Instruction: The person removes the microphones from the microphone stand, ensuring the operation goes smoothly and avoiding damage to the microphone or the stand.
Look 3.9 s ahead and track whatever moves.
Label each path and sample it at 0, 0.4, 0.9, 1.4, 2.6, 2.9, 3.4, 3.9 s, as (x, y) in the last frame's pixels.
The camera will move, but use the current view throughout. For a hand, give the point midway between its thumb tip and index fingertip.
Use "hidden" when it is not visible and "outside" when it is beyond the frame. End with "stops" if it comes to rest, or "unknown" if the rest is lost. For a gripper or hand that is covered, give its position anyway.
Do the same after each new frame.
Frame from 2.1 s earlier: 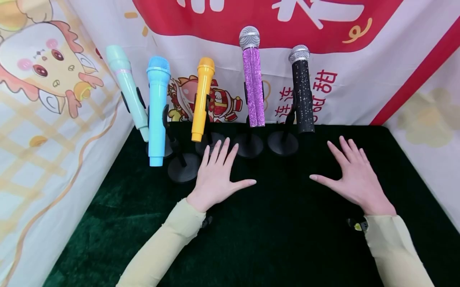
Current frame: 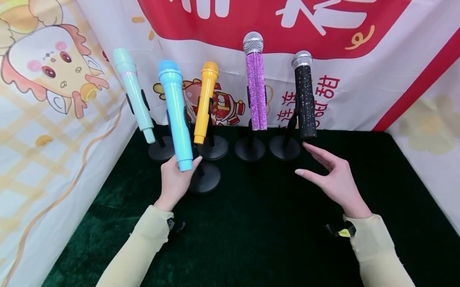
blue microphone: (177, 115) (209, 118) (254, 124) (282, 138) (279, 143) (280, 142) (280, 135) (281, 127)
black microphone stand: (198, 168) (224, 171) (251, 189) (269, 192) stops
left hand: (193, 159) (219, 161) (250, 162) (268, 173) stops
right hand: (297, 156) (298, 158) (297, 156) (298, 147) (276, 135) (277, 131) (277, 123) (277, 116)

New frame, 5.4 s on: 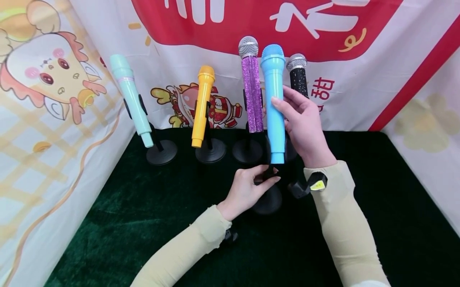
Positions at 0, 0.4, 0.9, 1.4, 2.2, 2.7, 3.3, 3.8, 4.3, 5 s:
blue microphone: (275, 104) (276, 103) (275, 104) (275, 104) (275, 98) (280, 80) (304, 67) (332, 75) (356, 96) (364, 130)
right hand: (272, 92) (273, 98) (272, 118) (273, 125) (273, 120) (277, 102) (296, 90) (322, 98) (346, 115) (360, 146)

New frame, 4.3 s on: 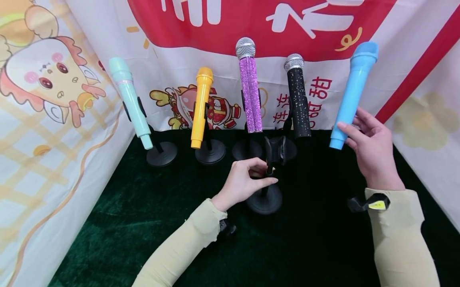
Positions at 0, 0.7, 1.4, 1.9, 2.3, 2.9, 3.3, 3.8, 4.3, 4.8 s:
blue microphone: (352, 95) (362, 128) (384, 149) (391, 158) (387, 158) stops
right hand: (343, 114) (358, 144) (380, 161) (392, 168) (391, 168) (390, 169) (391, 167) (385, 144) (352, 132) (293, 147)

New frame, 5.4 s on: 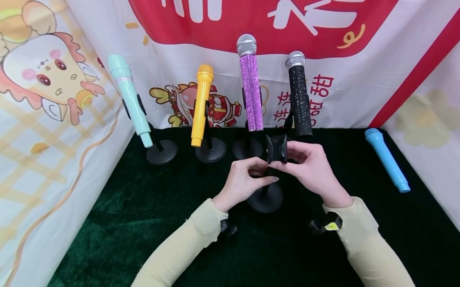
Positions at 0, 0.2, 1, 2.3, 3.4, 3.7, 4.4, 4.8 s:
black microphone stand: (270, 174) (270, 175) (270, 175) (269, 177) (269, 176) (268, 176) (250, 170) (222, 168)
left hand: (269, 172) (270, 172) (269, 174) (268, 175) (268, 175) (268, 175) (249, 167) (222, 164)
right hand: (269, 156) (269, 157) (270, 160) (267, 164) (267, 166) (266, 165) (270, 161) (276, 161)

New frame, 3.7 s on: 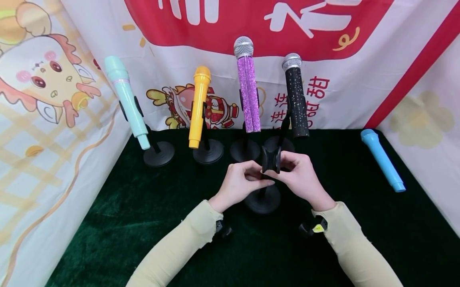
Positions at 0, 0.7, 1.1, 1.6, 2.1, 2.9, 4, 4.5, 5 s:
black microphone stand: (266, 177) (248, 171) (220, 170) (171, 166) (127, 164) (120, 163) stops
left hand: (266, 176) (247, 168) (220, 165) (169, 161) (126, 158) (115, 163) (148, 131) stops
right hand: (264, 166) (268, 162) (274, 162) (276, 161) (278, 161) (277, 162) (279, 163) stops

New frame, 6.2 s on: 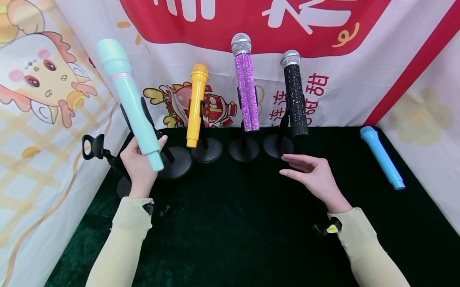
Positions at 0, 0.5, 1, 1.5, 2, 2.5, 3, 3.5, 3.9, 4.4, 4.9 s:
mint green microphone: (130, 104) (146, 114) (171, 125) (202, 135) (235, 141) (258, 141) (267, 140) (265, 140) (266, 141) (266, 140) (267, 134)
black microphone stand: (166, 152) (177, 158) (195, 166) (221, 177) (249, 183) (249, 184) (253, 183) stops
left hand: (156, 138) (169, 146) (188, 156) (211, 157) (232, 164) (251, 162) (257, 162) stops

